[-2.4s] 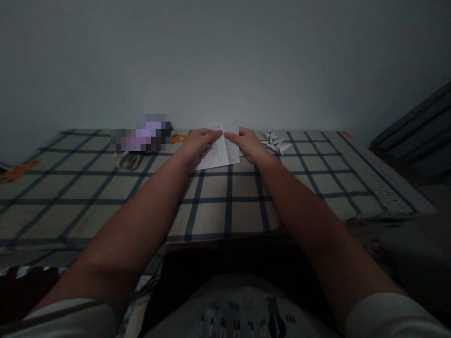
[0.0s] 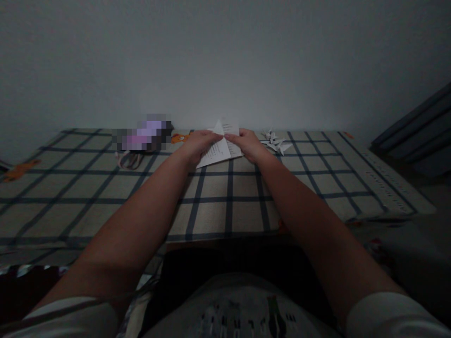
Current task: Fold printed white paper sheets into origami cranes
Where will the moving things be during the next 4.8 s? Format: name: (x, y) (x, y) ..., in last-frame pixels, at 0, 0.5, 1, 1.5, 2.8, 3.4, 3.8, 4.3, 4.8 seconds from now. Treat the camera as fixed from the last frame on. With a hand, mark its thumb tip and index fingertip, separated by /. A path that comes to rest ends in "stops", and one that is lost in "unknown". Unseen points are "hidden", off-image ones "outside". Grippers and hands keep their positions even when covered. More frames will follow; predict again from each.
printed white paper sheet: (221, 144) (221, 141) (222, 141) (221, 138) (220, 137) (220, 133) (220, 135) stops
left hand: (222, 139)/(224, 140) (220, 136)/(221, 137) (222, 139)/(224, 140) (223, 141)/(224, 140) (223, 139)/(224, 136) (222, 139)/(223, 134) (221, 137)/(221, 133) (217, 135)/(215, 130) (216, 138)/(215, 131)
right hand: (224, 136)/(224, 136) (223, 135)/(223, 135) (223, 136)/(224, 136) (225, 136)/(224, 137) (225, 135)/(224, 132) (224, 135)/(224, 136) (224, 136)/(226, 136) (231, 133)/(231, 127) (232, 138)/(234, 137)

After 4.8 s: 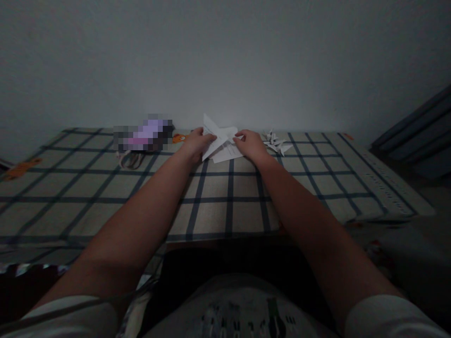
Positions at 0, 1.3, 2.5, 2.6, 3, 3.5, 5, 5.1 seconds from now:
printed white paper sheet: (218, 137) (223, 127) (221, 127) (223, 130) stops
left hand: (216, 139)/(215, 132) (227, 133)/(225, 133) (217, 124)/(221, 128) (220, 123)/(223, 129) (227, 136)/(226, 132) (225, 134)/(224, 132) (211, 118)/(211, 124) (210, 118)/(209, 123)
right hand: (233, 138)/(234, 137) (230, 123)/(237, 135) (223, 139)/(221, 139) (223, 135)/(224, 143) (228, 128)/(233, 132) (230, 125)/(232, 132) stops

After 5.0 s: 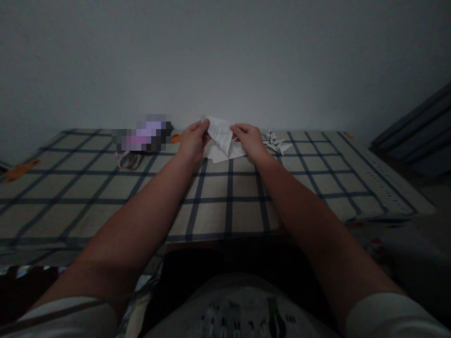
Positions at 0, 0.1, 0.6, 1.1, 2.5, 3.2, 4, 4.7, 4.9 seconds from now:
printed white paper sheet: (221, 133) (221, 133) (220, 135) (225, 130) (224, 118) (233, 116) (222, 126) (222, 133) (223, 139)
left hand: (210, 118)/(210, 124) (209, 118)/(208, 123) (196, 112)/(199, 119) (222, 131)/(220, 136) (225, 132)/(221, 140) (229, 137)/(227, 142) (220, 127)/(218, 134) (214, 130)/(215, 126) (213, 129)/(216, 126)
right hand: (230, 127)/(228, 131) (230, 127)/(229, 131) (230, 128)/(229, 133) (235, 123)/(234, 127) (232, 127)/(234, 131) (235, 122)/(238, 127) (228, 131)/(230, 134) (234, 130)/(232, 125) (237, 131)/(234, 127)

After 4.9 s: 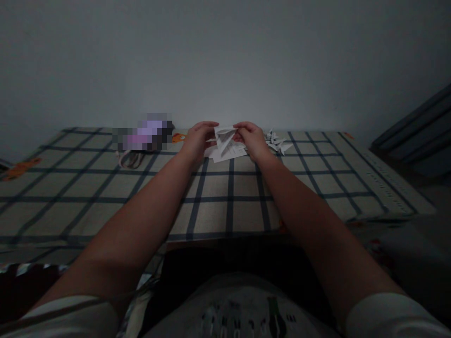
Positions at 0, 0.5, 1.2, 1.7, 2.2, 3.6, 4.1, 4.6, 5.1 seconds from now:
printed white paper sheet: (224, 138) (225, 134) (226, 137) (226, 138) (226, 137) (223, 129) (230, 131) (230, 128) (223, 127)
left hand: (214, 128)/(217, 125) (223, 128)/(218, 134) (221, 128)/(221, 130) (222, 132)/(221, 138) (225, 134)/(225, 138) (213, 125)/(214, 127) (222, 133)/(221, 126) (222, 130)/(221, 128) (215, 125)/(215, 128)
right hand: (238, 130)/(235, 127) (234, 118)/(233, 126) (230, 125)/(235, 133) (232, 126)/(234, 129) (228, 133)/(230, 135) (231, 126)/(230, 128) unknown

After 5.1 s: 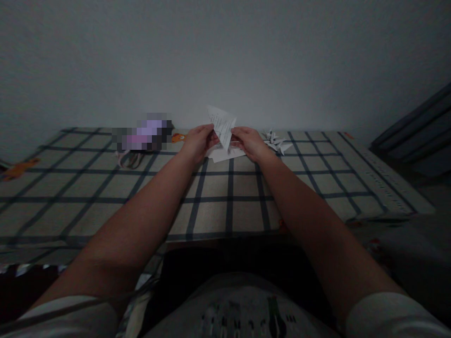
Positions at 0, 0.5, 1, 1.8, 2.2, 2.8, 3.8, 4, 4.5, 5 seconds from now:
printed white paper sheet: (223, 127) (226, 136) (222, 121) (219, 127) (220, 120) (226, 123) (228, 132) (229, 133) (229, 134) (229, 137)
left hand: (215, 125)/(215, 127) (229, 132)/(228, 136) (212, 130)/(211, 130) (210, 131)/(210, 119) (207, 123)/(214, 119) (219, 127)/(217, 128) (226, 137)/(224, 137) (226, 137)/(224, 137) (232, 143)/(225, 148) (229, 137)/(226, 143)
right hand: (229, 129)/(230, 132) (225, 133)/(229, 138) (233, 127)/(238, 132) (233, 132)/(231, 124) (227, 132)/(228, 132) (238, 118)/(243, 129) (233, 120)/(234, 119) (230, 125)/(231, 130) (231, 124)/(234, 133) (229, 128)/(233, 135)

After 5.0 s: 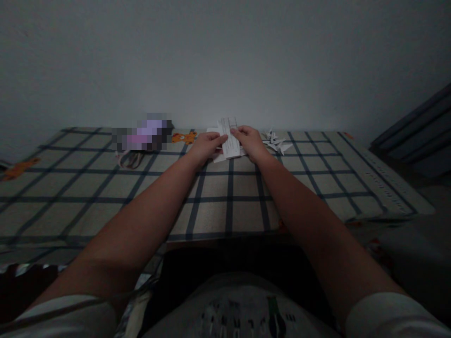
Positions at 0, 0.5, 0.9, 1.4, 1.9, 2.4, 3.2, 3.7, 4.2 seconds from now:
printed white paper sheet: (229, 137) (231, 139) (230, 143) (230, 144) (231, 145) (225, 141) (227, 133) (221, 130) (222, 131)
left hand: (229, 137)/(226, 143) (230, 139)/(228, 146) (225, 134)/(225, 137) (224, 132)/(225, 138) (224, 134)/(222, 140) (219, 128)/(218, 135) (224, 131)/(223, 138) (220, 128)/(217, 137) (224, 133)/(224, 137)

